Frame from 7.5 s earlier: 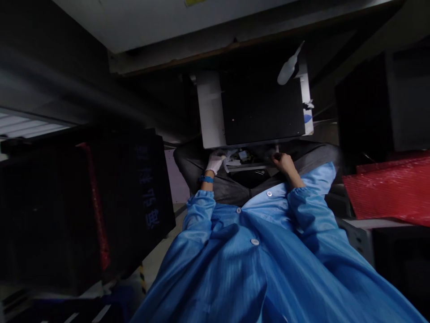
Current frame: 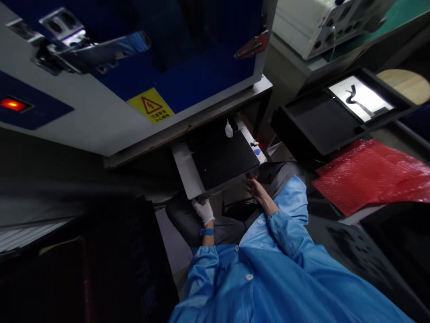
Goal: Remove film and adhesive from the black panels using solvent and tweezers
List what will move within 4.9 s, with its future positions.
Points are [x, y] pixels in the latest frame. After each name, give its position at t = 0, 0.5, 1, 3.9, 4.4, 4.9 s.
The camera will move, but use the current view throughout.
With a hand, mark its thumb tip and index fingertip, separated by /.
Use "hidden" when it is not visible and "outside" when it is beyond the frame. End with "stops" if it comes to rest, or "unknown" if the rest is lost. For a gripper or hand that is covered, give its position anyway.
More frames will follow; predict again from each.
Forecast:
grey drawer with white wipes: hidden [231, 184] [234, 195] [225, 183] stops
left hand: [203, 192]/[196, 191] [202, 199]/[197, 196] [208, 222]/[205, 217] [209, 197]/[199, 194] [207, 200]/[199, 195] [217, 205]/[218, 198]
right hand: [245, 174]/[244, 174] [254, 166]/[257, 163] [266, 187]/[270, 185] unknown

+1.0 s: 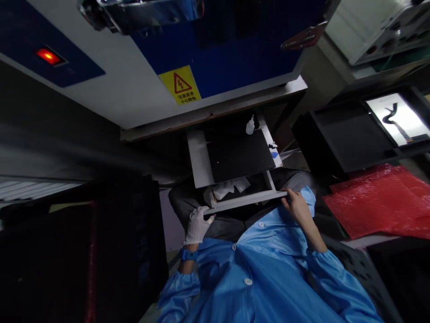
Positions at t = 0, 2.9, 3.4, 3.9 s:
grey drawer with white wipes: [243, 194] [236, 180] stops
left hand: [209, 214]/[207, 208] [214, 190]/[205, 185] [212, 193]/[205, 186] [222, 199]/[225, 193]

